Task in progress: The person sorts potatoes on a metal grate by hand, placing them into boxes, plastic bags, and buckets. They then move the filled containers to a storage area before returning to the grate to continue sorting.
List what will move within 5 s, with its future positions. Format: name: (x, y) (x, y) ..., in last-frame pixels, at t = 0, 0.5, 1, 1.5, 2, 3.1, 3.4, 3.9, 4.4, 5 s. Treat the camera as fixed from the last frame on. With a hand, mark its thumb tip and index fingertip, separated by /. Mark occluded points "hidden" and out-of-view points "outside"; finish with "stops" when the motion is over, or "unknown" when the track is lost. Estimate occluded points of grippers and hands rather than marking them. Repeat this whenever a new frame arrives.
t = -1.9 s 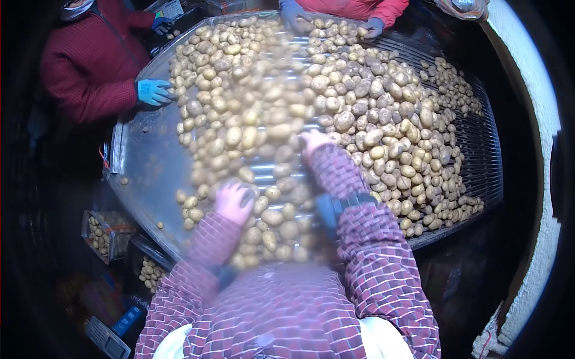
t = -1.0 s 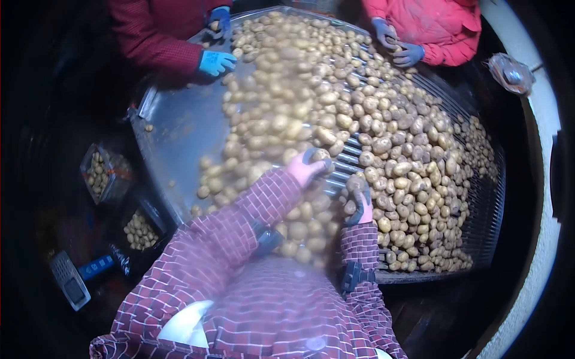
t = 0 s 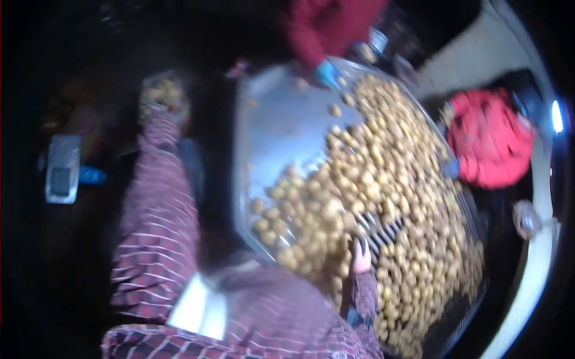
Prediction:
oblong yellow potato: hidden hidden hidden hidden hidden (381, 252) (376, 259) (351, 243) hidden hidden
handful of large yellow potatoes: hidden hidden hidden hidden hidden hidden hidden hidden (285, 253) (318, 253)
left hand: (192, 102)/(185, 97) (331, 232)/(344, 208) (374, 172)/(381, 155) (326, 195)/(330, 177) (310, 208)/(322, 191) (324, 190)/(331, 170) (293, 181)/(290, 168) (336, 232)/(339, 230) (286, 258)/(283, 240) (319, 260)/(328, 246)
right hand: (356, 242)/(356, 234) (334, 249)/(352, 233) (375, 175)/(390, 165) (332, 216)/(343, 195) (345, 231)/(357, 219) (396, 259)/(389, 244) (381, 249)/(380, 245) (359, 250)/(360, 240) (368, 295)/(364, 283) (336, 283)/(353, 269)

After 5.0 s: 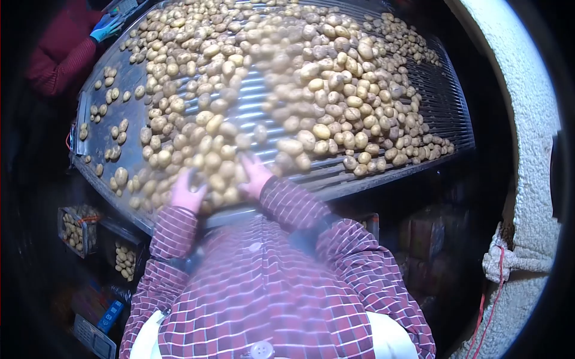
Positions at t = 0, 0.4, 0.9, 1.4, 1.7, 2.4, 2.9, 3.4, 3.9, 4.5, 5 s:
handful of large yellow potatoes: (196, 182) (230, 196) (238, 183) (224, 173) (225, 178) (223, 159) (221, 165) (205, 162) (144, 227) (180, 298) hidden
left hand: (204, 186)/(197, 169) (235, 188)/(238, 172) (237, 160)/(254, 157) (212, 159)/(233, 150) (219, 167)/(227, 160) (200, 149)/(228, 146) (184, 169)/(204, 161) (186, 163)/(207, 146) (147, 231)/(140, 225) (173, 294)/(175, 297) (149, 266)/(143, 266)
right hand: (242, 183)/(243, 156) (286, 155)/(287, 148) (299, 143)/(303, 130) (271, 68)/(276, 55) (263, 86)/(262, 79) (247, 47)/(248, 41) (239, 49)/(239, 43) (206, 65)/(205, 48) (226, 79)/(229, 61) (162, 242)/(160, 238) (190, 198)/(175, 188)

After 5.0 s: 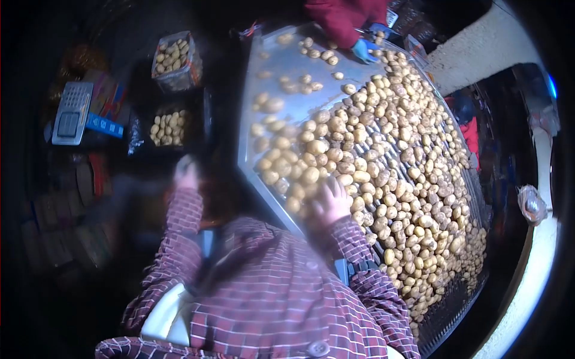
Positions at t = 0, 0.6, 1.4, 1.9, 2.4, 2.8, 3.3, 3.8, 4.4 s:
handful of yellow potatoes: hidden hidden (342, 157) (351, 154) (359, 152) (192, 129) hidden hidden hidden
left hand: (191, 164)/(187, 157) (265, 112)/(261, 98) (260, 115)/(263, 103) (342, 132)/(343, 116) (277, 116)/(286, 108) (182, 117)/(202, 118) (295, 95)/(296, 81) (257, 113)/(262, 112) (289, 109)/(295, 115)
right hand: (315, 199)/(319, 183) (329, 209)/(331, 199) (350, 159)/(339, 150) (363, 131)/(372, 127) (371, 138)/(358, 134) (293, 133)/(286, 128) (339, 189)/(337, 183) (362, 115)/(368, 114) (343, 156)/(340, 148)

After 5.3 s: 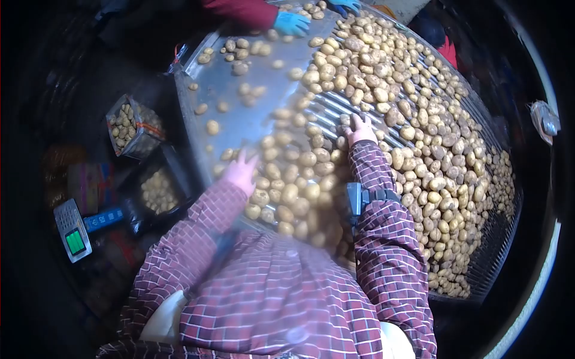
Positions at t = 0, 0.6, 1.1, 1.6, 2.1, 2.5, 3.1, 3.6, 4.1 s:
handful of greenish and yellow potatoes: hidden (246, 168) (200, 177) (212, 200) (181, 225) (158, 217) hidden hidden hidden
handful of yellow potatoes: hidden hidden hidden (309, 182) (169, 185) hidden hidden hidden hidden
left hand: (250, 180)/(256, 156) (247, 176)/(246, 150) (192, 182)/(201, 156) (206, 184)/(220, 171) (163, 219)/(177, 208) (144, 213)/(152, 207) (161, 150)/(168, 141) (264, 201)/(266, 180) (238, 191)/(237, 182)
right hand: (345, 128)/(352, 114) (327, 171)/(333, 157) (292, 170)/(298, 161) (327, 165)/(307, 162) (172, 192)/(168, 178) (224, 192)/(223, 186) (315, 215)/(312, 209) (282, 213)/(285, 206) (332, 198)/(330, 189)

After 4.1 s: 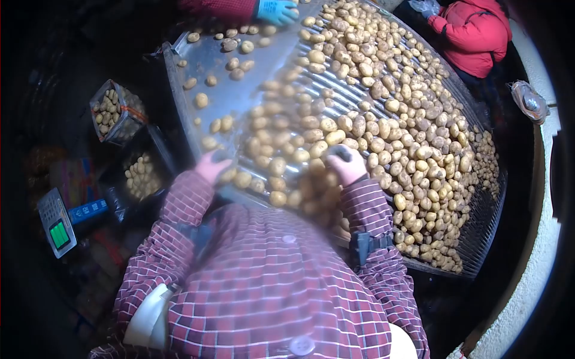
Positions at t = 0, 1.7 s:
handful of yellow potatoes: (226, 172) (142, 181)
left hand: (229, 161)/(227, 153) (147, 177)/(144, 176)
right hand: (326, 160)/(323, 152) (309, 169)/(297, 169)

